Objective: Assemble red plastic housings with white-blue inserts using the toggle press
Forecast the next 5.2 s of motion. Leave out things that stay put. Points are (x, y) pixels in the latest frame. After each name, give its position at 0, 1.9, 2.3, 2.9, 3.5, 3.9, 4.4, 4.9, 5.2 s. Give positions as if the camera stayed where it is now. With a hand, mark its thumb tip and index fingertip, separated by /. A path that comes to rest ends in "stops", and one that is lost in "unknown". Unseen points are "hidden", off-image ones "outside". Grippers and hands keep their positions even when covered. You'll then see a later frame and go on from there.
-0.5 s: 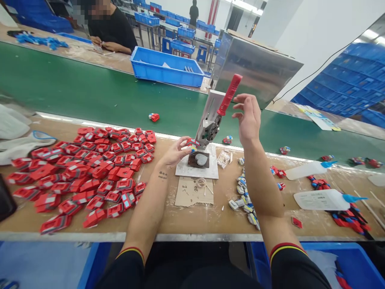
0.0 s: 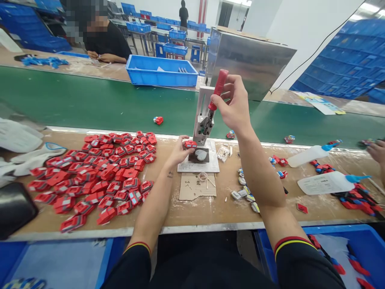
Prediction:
red toggle press lever: (218, 89) (209, 141) (208, 149) (211, 146) (214, 142) (211, 145) stops
red housing with fitted insert: (189, 145) hidden (201, 148) stops
left hand: (196, 150)/(189, 140) (197, 150)/(197, 149) (201, 153)/(202, 142) stops
right hand: (210, 94)/(215, 80) (183, 152)/(185, 157) (212, 143)/(211, 139) (206, 142)/(208, 141) (208, 135)/(209, 140) (207, 140)/(208, 142) (205, 143)/(207, 141) stops

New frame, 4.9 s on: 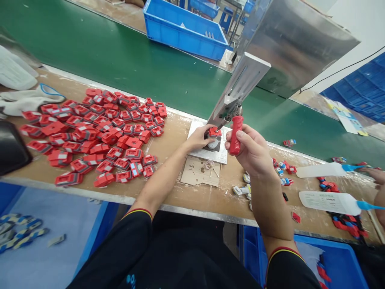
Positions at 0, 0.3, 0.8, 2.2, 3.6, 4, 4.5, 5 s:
red toggle press lever: (236, 135) (235, 136) (226, 137) (223, 132) stops
red plastic housing: hidden hidden hidden (185, 143) (206, 165) (206, 165) (204, 163) (201, 159)
thin glue swab stick: hidden hidden hidden (211, 164) (217, 162) (217, 162) (223, 160) (213, 163)
left hand: (213, 140)/(217, 128) (213, 141)/(217, 128) (213, 141)/(216, 129) (183, 135)/(187, 134) (212, 170)/(209, 161) (211, 170)/(209, 161) (210, 168)/(207, 160) (205, 162)/(204, 156)
right hand: (233, 129)/(230, 128) (231, 132)/(228, 129) (217, 139)/(218, 137) (214, 163)/(211, 165) (221, 160)/(218, 164) (223, 160)/(220, 164) (230, 160)/(227, 164) (216, 163)/(214, 167)

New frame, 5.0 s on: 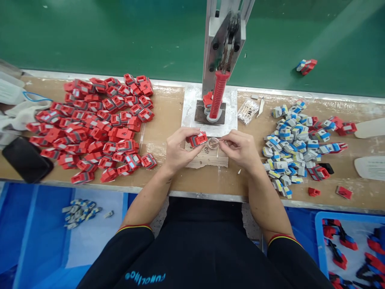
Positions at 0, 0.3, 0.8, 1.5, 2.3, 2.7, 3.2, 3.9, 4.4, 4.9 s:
red plastic housing: (198, 140) (200, 141) (200, 141) (200, 141) (191, 131) (197, 139) (200, 147) (202, 150) (201, 141) (210, 161)
white-blue plastic insert: hidden hidden hidden hidden (284, 143) (272, 135) (223, 144) (208, 153) (205, 153) (210, 173)
left hand: (204, 142)/(201, 134) (205, 144)/(204, 136) (207, 145)/(205, 137) (205, 143)/(204, 136) (197, 138)/(192, 123) (203, 144)/(200, 131) (199, 156)/(202, 135) (203, 151)/(206, 139) (210, 165)/(203, 136) (216, 185)/(209, 155)
right hand: (220, 141)/(218, 146) (225, 139)/(223, 143) (218, 141)/(217, 145) (224, 138)/(223, 143) (272, 142)/(270, 136) (273, 141)/(269, 130) (217, 156)/(224, 134) (209, 157)/(199, 151) (223, 155)/(213, 141) (231, 144)/(211, 159)

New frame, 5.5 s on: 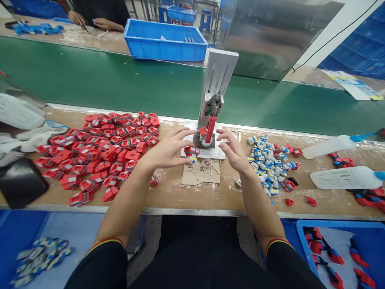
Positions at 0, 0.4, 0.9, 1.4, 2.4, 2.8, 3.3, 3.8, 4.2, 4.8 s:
red toggle press lever: (211, 129) (221, 128) (234, 50) (234, 50) (234, 50) (234, 50) (234, 50) (233, 52) (233, 52) (233, 85)
red housing with fitted insert: (203, 132) (203, 132) (203, 132) (228, 133) (236, 115) (256, 120) stops
red plastic housing: (192, 151) (194, 145) (195, 144) (193, 132) (184, 121) (188, 124) (197, 126) (190, 123) (197, 123) (204, 130)
white-blue plastic insert: (193, 159) (193, 154) (193, 147) (194, 140) (183, 126) (193, 127) (198, 132) hidden hidden hidden
left hand: (194, 166)/(195, 152) (195, 155)/(197, 148) (195, 154)/(197, 147) (196, 144)/(193, 131) (185, 119)/(182, 112) (197, 132)/(195, 124) (202, 140)/(200, 125) (198, 130)/(191, 122) (199, 130)/(196, 120) (207, 137)/(203, 127)
right hand: (218, 143)/(214, 142) (245, 138)/(215, 138) (237, 112)/(235, 111) (224, 135)/(222, 130) (233, 119)/(235, 115) (237, 114)/(238, 105) (229, 64)/(234, 41) (224, 70)/(229, 51) (222, 70)/(229, 49) (221, 96)/(225, 70)

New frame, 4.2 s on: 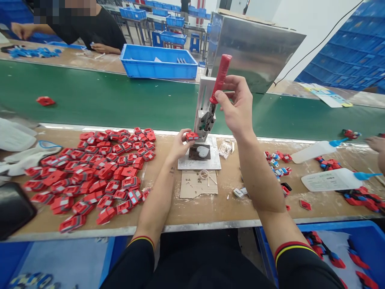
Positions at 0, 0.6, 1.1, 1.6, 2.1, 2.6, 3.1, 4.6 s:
red toggle press lever: (220, 79) (223, 107) (214, 143) (211, 147) (214, 145) (211, 146) (212, 143) (206, 145)
red plastic housing: (192, 136) (199, 142) stops
left hand: (195, 143)/(191, 133) (202, 148)/(199, 139) (203, 148)/(199, 139) (203, 149)/(200, 140) stops
right hand: (213, 94)/(217, 76) (213, 116)/(214, 95) (213, 140)/(209, 131) (217, 146)/(208, 141) (210, 151)/(211, 131) (207, 154)/(208, 135) (210, 146)/(205, 137) (199, 152)/(203, 151)

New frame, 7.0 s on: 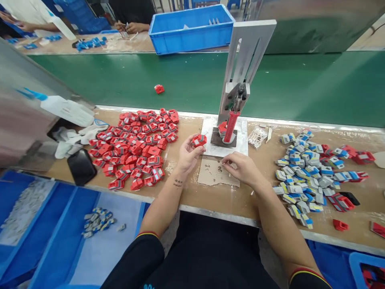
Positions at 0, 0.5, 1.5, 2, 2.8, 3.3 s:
red plastic housing: (199, 140) (212, 152) (218, 159) stops
thin glue swab stick: (223, 164) (238, 155) (237, 157) (232, 159) (228, 160) (233, 160)
left hand: (203, 146)/(199, 136) (218, 161)/(213, 149) (224, 168)/(221, 157) (223, 165)/(221, 157) stops
right hand: (225, 163)/(223, 165) (241, 155)/(245, 157) (240, 155)/(246, 158) (238, 157)/(243, 160) (234, 158)/(238, 160) (236, 159)/(239, 161)

